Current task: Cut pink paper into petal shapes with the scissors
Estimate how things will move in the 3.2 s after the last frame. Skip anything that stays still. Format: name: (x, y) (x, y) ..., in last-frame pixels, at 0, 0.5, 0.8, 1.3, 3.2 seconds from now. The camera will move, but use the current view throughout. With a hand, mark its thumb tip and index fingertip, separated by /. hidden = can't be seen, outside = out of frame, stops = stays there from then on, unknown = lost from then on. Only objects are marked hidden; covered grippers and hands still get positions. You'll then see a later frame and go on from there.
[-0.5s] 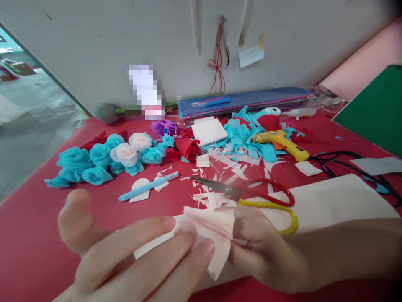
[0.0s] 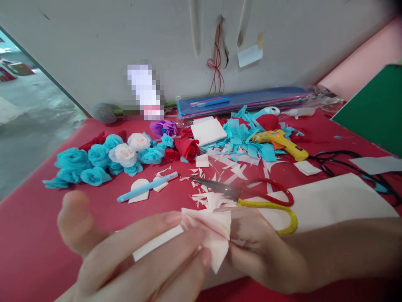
right hand: (213, 241)/(228, 264) (212, 241)/(224, 264) (214, 242)/(226, 264) (212, 237)/(222, 262) (215, 231)/(232, 249)

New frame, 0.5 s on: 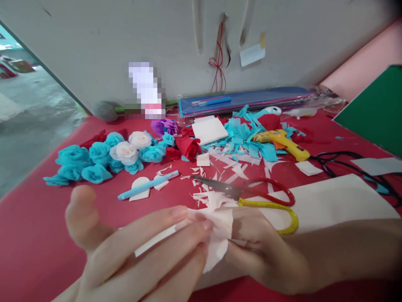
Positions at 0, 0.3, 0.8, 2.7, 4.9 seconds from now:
folded pale pink paper: (215, 232) (213, 234) (216, 234) (211, 225) (210, 222)
left hand: (181, 294)/(206, 258) (193, 267)/(217, 246) (186, 254)/(198, 248) (177, 271)/(211, 247) unknown
right hand: (214, 239)/(225, 262) (215, 241)/(227, 262) (214, 236)/(223, 261) (216, 229)/(234, 247) (219, 229)/(240, 247)

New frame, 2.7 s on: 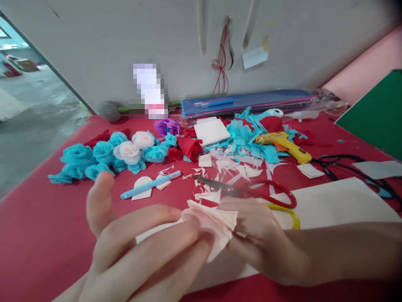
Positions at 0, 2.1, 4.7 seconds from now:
folded pale pink paper: (214, 225) (213, 222) (179, 211)
right hand: (219, 229)/(236, 248) (222, 229)/(243, 248) (188, 223)/(185, 246)

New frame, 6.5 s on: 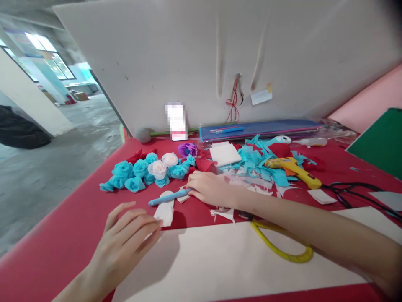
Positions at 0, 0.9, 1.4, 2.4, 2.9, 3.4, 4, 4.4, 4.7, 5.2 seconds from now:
folded pale pink paper: (165, 214) (169, 199) (169, 201) (177, 197) (177, 203) (177, 211) (176, 211) (176, 205) (155, 194) (167, 205)
light blue pen: (171, 197) (172, 184) (173, 189) (169, 191) (169, 191) (169, 191) (169, 191) (169, 191) (169, 191) (175, 190)
left hand: (157, 223)/(161, 228) (164, 203)/(168, 206) (163, 206)/(170, 209) (166, 202)/(168, 202) (169, 212)/(168, 212) (168, 216)/(169, 199) (167, 218)/(160, 193) (166, 207)/(168, 209) (147, 205)/(150, 205) (163, 216)/(168, 218)
right hand: (187, 194)/(189, 190) (187, 187)/(189, 184) (187, 192)/(190, 189) (171, 210)/(172, 202) (181, 208)/(176, 205) (180, 212)/(172, 209) (179, 209)/(173, 210) (177, 202)/(176, 204) (182, 194)/(183, 194) (183, 191)/(185, 188)

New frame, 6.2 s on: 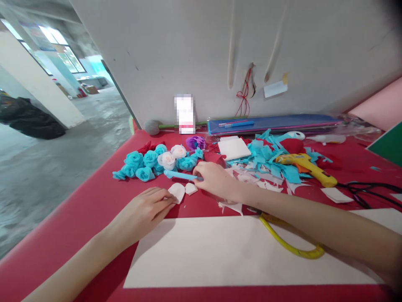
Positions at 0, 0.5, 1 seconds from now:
light blue pen: (185, 176) (181, 186) (182, 187)
left hand: (172, 204)/(177, 205) (173, 204)/(180, 198) (170, 200)/(179, 192)
right hand: (193, 181)/(195, 176) (188, 188)/(190, 181) (188, 187)/(190, 182)

